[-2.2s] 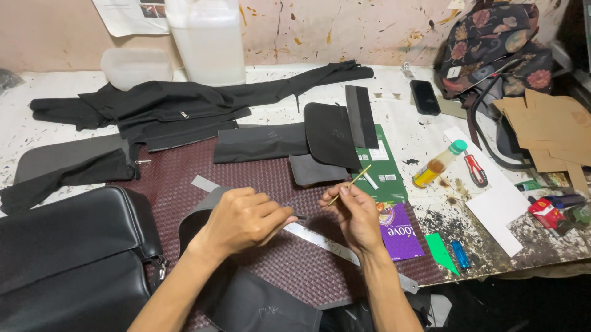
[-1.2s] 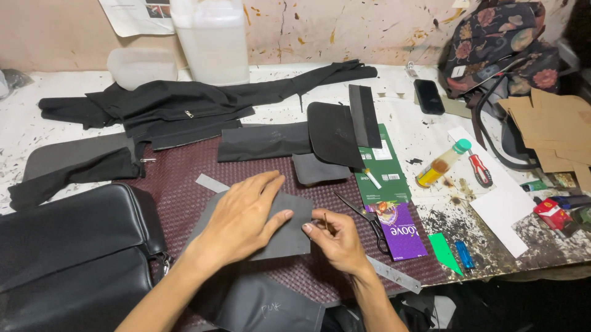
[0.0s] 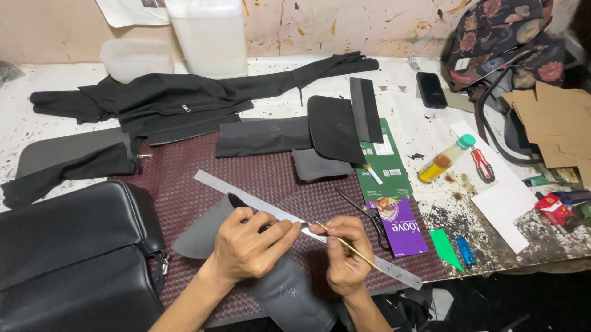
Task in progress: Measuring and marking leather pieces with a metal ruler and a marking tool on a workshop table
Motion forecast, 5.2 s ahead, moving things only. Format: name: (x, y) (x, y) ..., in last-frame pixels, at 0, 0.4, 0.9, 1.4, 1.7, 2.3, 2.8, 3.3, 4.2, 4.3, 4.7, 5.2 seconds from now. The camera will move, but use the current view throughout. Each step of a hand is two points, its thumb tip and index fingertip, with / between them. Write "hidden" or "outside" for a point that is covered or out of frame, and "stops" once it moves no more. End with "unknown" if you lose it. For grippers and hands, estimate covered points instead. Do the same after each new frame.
long dark leather strip: (245, 269) (254, 269) (252, 269) (253, 269) (254, 269) (256, 264) (252, 248) (232, 228) (222, 211) (221, 212) (211, 205) (207, 198)
thin brass marking tool: (349, 246) (325, 243) (323, 242) (324, 243) (325, 242) (338, 236) (361, 234) (355, 237) (350, 227) (347, 227) (380, 238) (340, 224)
left hand: (291, 224)/(296, 225) (285, 209)/(290, 211) (286, 207)/(289, 211) (285, 208)/(288, 210) (287, 208)/(289, 211) (290, 205)/(288, 202) (260, 177)/(257, 164) (294, 297)/(297, 269) (298, 215)/(299, 211) (304, 217)/(305, 209) (309, 218)/(317, 207) (296, 193)/(305, 188)
right hand: (334, 236)/(330, 235) (305, 222)/(312, 230) (302, 223)/(310, 229) (302, 220)/(309, 228) (303, 220)/(310, 228) (319, 220)/(327, 225) (341, 223)/(346, 224) (362, 225)/(342, 230) (330, 225)/(329, 220) (330, 223)/(329, 217) (389, 225)/(361, 222) (319, 209)/(325, 214)

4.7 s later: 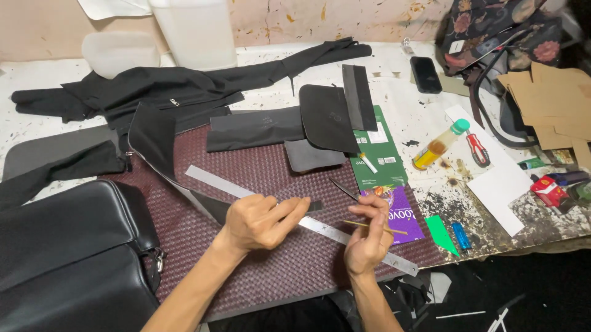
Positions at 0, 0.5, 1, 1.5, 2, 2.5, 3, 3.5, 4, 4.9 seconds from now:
long dark leather strip: (199, 201) (195, 194) (192, 197) (192, 197) (192, 197) (194, 197) (194, 197) (191, 200) (180, 202) (234, 180)
thin brass marking tool: (374, 227) (333, 214) (326, 218) (327, 217) (328, 218) (327, 218) (328, 217) (336, 215) (317, 201) (306, 209)
left hand: (300, 210)/(308, 199) (287, 185)/(296, 179) (283, 188)/(294, 183) (281, 189)/(294, 183) (283, 190)/(294, 184) (285, 191)/(294, 185) (285, 190)/(295, 184) (289, 188)/(290, 183) (274, 175)/(276, 175) (274, 212)/(268, 197)
right hand: (383, 213)/(355, 211) (311, 200)/(318, 205) (307, 198)/(315, 208) (306, 200)/(315, 209) (305, 198)/(314, 208) (305, 198)/(314, 208) (305, 198)/(314, 207) (316, 198)/(323, 205) (313, 195)/(304, 187) (278, 207)/(279, 199)

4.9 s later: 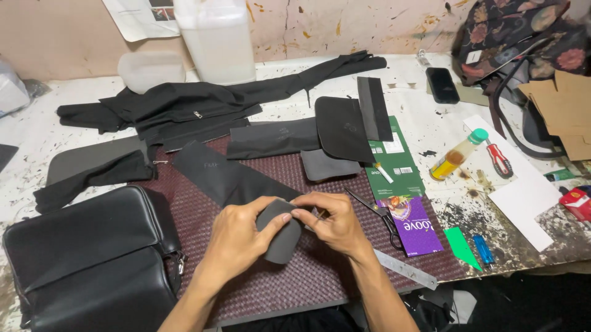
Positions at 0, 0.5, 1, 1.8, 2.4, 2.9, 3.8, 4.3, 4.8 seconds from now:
long dark leather strip: (251, 186) (265, 181) (264, 180) (282, 167) (288, 177) (299, 182) (296, 177) stops
thin brass marking tool: (319, 215) (339, 213) (317, 228) (323, 219) (320, 226) (305, 253) (312, 243) stops
left hand: (288, 217)/(283, 203) (270, 203)/(278, 196) (267, 215)/(270, 206) (263, 213)/(275, 208) (266, 227)/(268, 222) (267, 228)/(269, 224) (270, 211)/(272, 211) stops
right hand: (292, 213)/(293, 204) (343, 206)/(316, 212) (295, 225)/(303, 227) (298, 218)/(303, 206) (292, 225)/(298, 210) (284, 241)/(300, 250) (278, 223)/(299, 236) stops

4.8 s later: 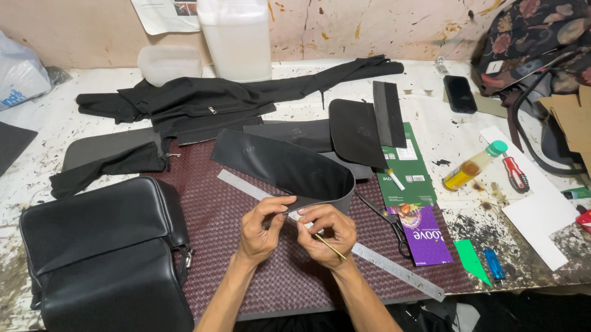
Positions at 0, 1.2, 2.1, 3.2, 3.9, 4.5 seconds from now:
long dark leather strip: (314, 177) (317, 177) (316, 177) (308, 185) (235, 247) (166, 273)
thin brass marking tool: (325, 243) (329, 240) (331, 241) (341, 222) (359, 248) (367, 249)
left hand: (285, 210)/(286, 210) (287, 209)/(288, 209) (290, 212)/(291, 212) (294, 208)/(282, 194) (256, 222)/(222, 216) (239, 234)/(221, 228)
right hand: (294, 220)/(312, 235) (298, 219)/(315, 233) (298, 221)/(317, 234) (318, 224)/(324, 208) (346, 229)/(361, 254) (354, 253)/(362, 239)

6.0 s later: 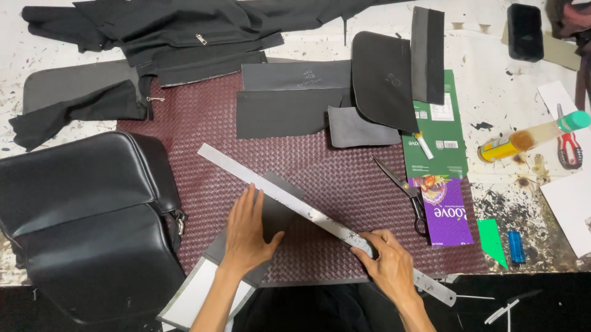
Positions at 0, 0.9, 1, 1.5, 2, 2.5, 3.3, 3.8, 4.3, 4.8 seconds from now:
left hand: (283, 232)/(262, 191) (288, 219)/(258, 184) (288, 219)/(258, 183) (289, 215)/(259, 181) (289, 215)/(260, 181) (290, 215)/(259, 181) (290, 214)/(264, 181) (290, 215)/(266, 180) (289, 215)/(265, 181) (294, 208)/(266, 181)

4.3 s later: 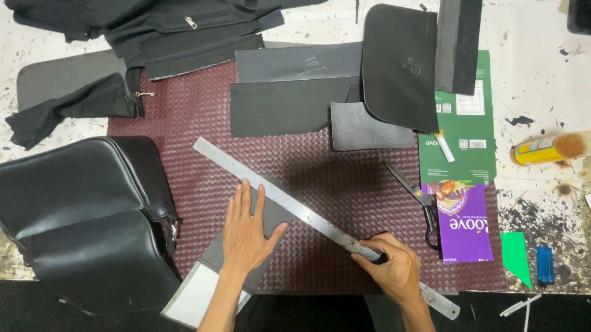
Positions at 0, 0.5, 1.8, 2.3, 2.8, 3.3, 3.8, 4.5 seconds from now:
long dark leather strip: (201, 295) (201, 296) (195, 300) (195, 301) (195, 302) (196, 302) (197, 303) (203, 324)
thin brass marking tool: (378, 250) (378, 250) (279, 164) (279, 166) (305, 189) (335, 213) (349, 231) (384, 225)
metal ruler: (319, 222) (319, 222) (316, 222) (316, 223) (319, 223) (320, 225) (329, 225) (367, 216)
left hand: (285, 223)/(260, 185) (290, 217)/(260, 186) (297, 210)/(260, 185) (297, 210)/(260, 185) (297, 212)/(260, 185) (294, 214)/(259, 187) (276, 229)/(234, 190) (189, 292)/(195, 289)
right hand: (354, 254)/(361, 243) (354, 254)/(361, 244) (274, 167)/(272, 162) (271, 168)/(271, 165) (298, 190)/(299, 187) (332, 218)/(327, 216) (333, 235)/(344, 236) (369, 220)/(377, 228)

